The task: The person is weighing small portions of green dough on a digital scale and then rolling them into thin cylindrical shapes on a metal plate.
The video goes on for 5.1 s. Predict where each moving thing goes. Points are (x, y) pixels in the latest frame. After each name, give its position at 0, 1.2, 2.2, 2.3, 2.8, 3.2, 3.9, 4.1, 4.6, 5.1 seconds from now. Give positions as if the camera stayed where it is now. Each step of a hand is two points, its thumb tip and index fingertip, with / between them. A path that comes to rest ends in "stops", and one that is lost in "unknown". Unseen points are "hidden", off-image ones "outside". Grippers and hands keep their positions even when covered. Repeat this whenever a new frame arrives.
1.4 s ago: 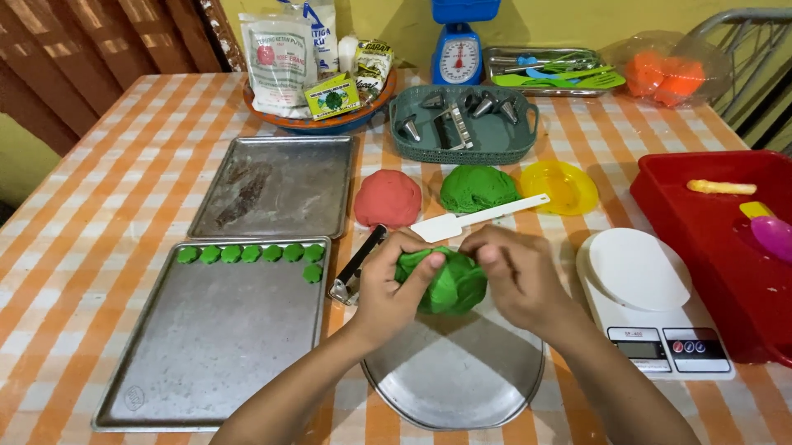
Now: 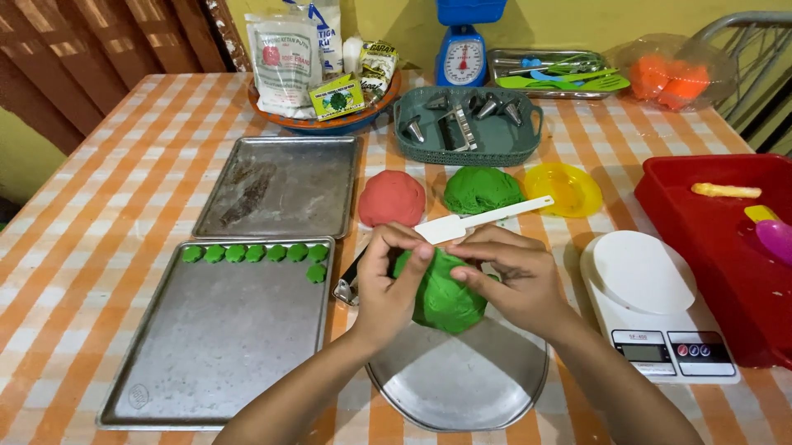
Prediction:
green dough portion: (442, 289) (442, 282) (441, 284) (445, 281) (447, 282) (449, 280) (452, 336) (450, 329) (446, 331) (454, 332)
left hand: (426, 244)/(418, 248) (447, 257)/(443, 236) (449, 256)/(441, 240) (449, 254)/(440, 233) (456, 270)/(448, 251) (451, 272)/(447, 257) (431, 303)/(421, 289) (418, 301)/(404, 285) (412, 296)/(399, 270) (479, 275)/(460, 240)
right hand: (452, 268)/(448, 247) (464, 250)/(456, 237) (450, 267)/(442, 247) (454, 261)/(446, 244) (468, 256)/(457, 239) (469, 248)/(456, 258) (438, 292)/(460, 313) (448, 288)/(449, 278) (399, 310)/(399, 276) (435, 265)/(433, 240)

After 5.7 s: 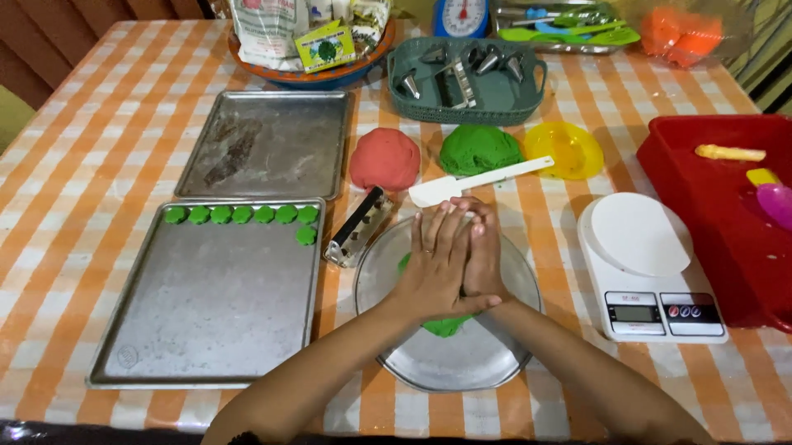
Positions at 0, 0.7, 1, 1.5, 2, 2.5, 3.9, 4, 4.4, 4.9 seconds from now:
left hand: (504, 307)/(476, 218) (489, 300)/(492, 265) (433, 220)/(429, 203) (411, 203)/(415, 202) (379, 241)/(371, 231) (363, 242)/(359, 235) (366, 240)/(364, 237) (367, 241)/(365, 237) (372, 246)/(371, 244) (368, 246)/(370, 246)
right hand: (482, 220)/(461, 207) (388, 251)/(393, 210) (445, 204)/(430, 180) (476, 196)/(458, 192) (376, 278)/(368, 236) (389, 270)/(387, 263) (428, 269)/(415, 256) (435, 257)/(431, 233) (418, 278)/(438, 249) (423, 270)/(445, 261)

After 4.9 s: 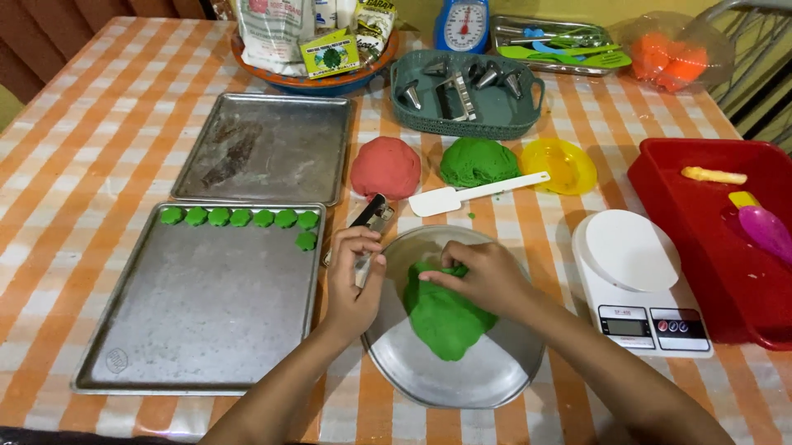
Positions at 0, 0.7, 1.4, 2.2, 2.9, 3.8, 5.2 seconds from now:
green dough portion: (448, 309) (455, 300) (453, 302) (462, 301) (458, 308) (447, 304) (462, 315)
left hand: (377, 251)/(379, 251) (380, 254)/(382, 255) (389, 258)/(389, 256) (473, 370)/(471, 287) (458, 296)/(467, 301) (464, 276)/(438, 210) (463, 341)/(444, 269)
right hand: (427, 277)/(449, 268) (474, 269)/(474, 274) (389, 289)/(407, 273) (473, 217)/(458, 203) (491, 215)/(459, 211) (436, 325)/(447, 299) (455, 332)/(451, 258)

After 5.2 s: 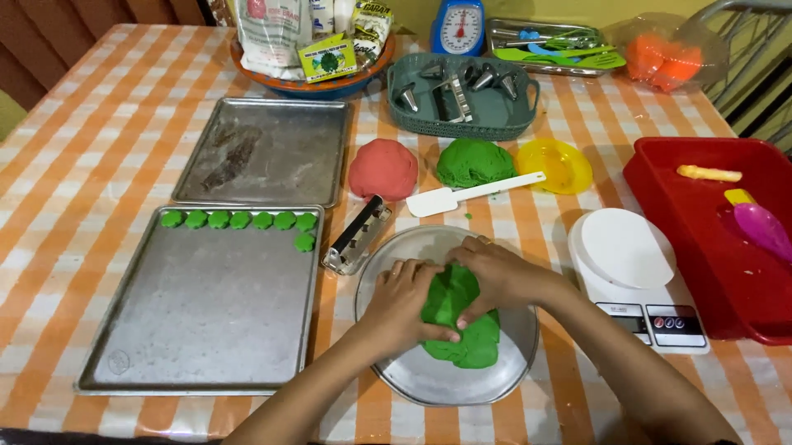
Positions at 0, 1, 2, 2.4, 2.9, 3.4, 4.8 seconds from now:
green dough portion: (459, 315) (448, 288) (441, 309) (441, 308) (429, 306) (429, 298) (440, 299)
left hand: (460, 341)/(441, 270) (417, 306)/(429, 296) (450, 340)/(444, 262) (445, 339)/(440, 262) (425, 296)/(404, 223) (390, 262)/(386, 220) (435, 346)/(431, 313)
right hand: (452, 332)/(448, 259) (491, 320)/(476, 311) (417, 332)/(433, 264) (415, 341)/(435, 269) (421, 347)/(431, 270) (386, 319)/(393, 261) (438, 365)/(436, 307)

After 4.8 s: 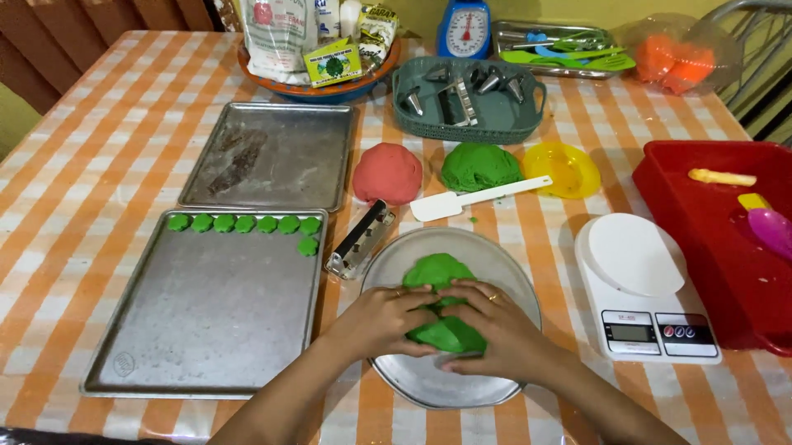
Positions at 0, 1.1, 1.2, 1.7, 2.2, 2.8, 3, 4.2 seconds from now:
left hand: (437, 352)/(434, 318) (424, 333)/(428, 316) (424, 326)/(431, 311) (416, 340)/(428, 314) (428, 321)/(421, 307) (426, 327)/(423, 315) (422, 319)/(423, 307) (429, 321)/(438, 315)
right hand: (440, 371)/(438, 312) (451, 359)/(440, 316) (451, 346)/(442, 316) (460, 326)/(450, 315) (452, 331)/(451, 323) (461, 343)/(459, 319) (468, 344)/(469, 317) (477, 336)/(470, 320)

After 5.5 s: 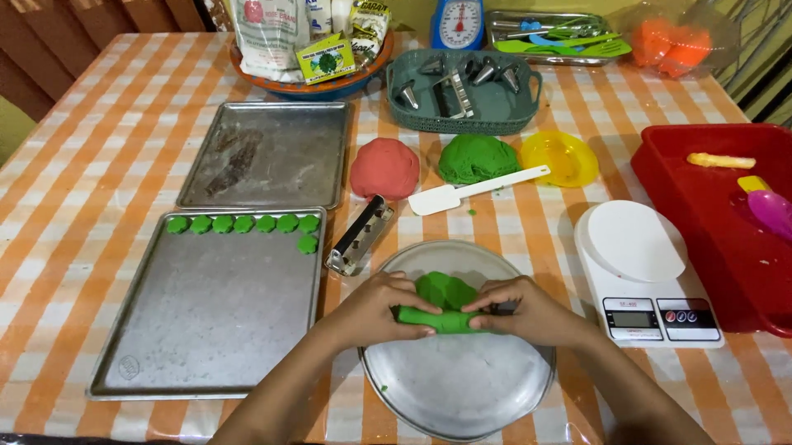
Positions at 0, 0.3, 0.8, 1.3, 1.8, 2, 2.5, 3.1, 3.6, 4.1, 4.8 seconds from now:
green dough portion: (443, 307) (437, 289) (442, 285) (443, 282) (440, 279) (444, 284) (445, 291) (441, 293) (439, 286) (442, 300) (448, 307)
round metal plate: (457, 339) (450, 320) (450, 320) (450, 320) (450, 320) (450, 320) (450, 335) (449, 344) (450, 344) (451, 351) (454, 354)
left hand: (432, 336)/(438, 316) (424, 310)/(427, 296) (433, 311)/(441, 293) (434, 311)/(436, 283) (434, 296)/(434, 275) (434, 305)/(434, 276) (435, 308)/(431, 288) (433, 314)/(430, 274) (432, 301)/(429, 270) (424, 295)/(431, 278) (443, 325)/(448, 281)
right hand: (471, 325)/(461, 316) (452, 330)/(443, 300) (451, 314)/(443, 285) (453, 300)/(443, 276) (450, 298)/(441, 278) (453, 308)/(442, 279) (457, 308)/(444, 285) (445, 314)/(448, 280) (447, 301)/(447, 275) (463, 302)/(464, 290) (454, 320)/(444, 281)

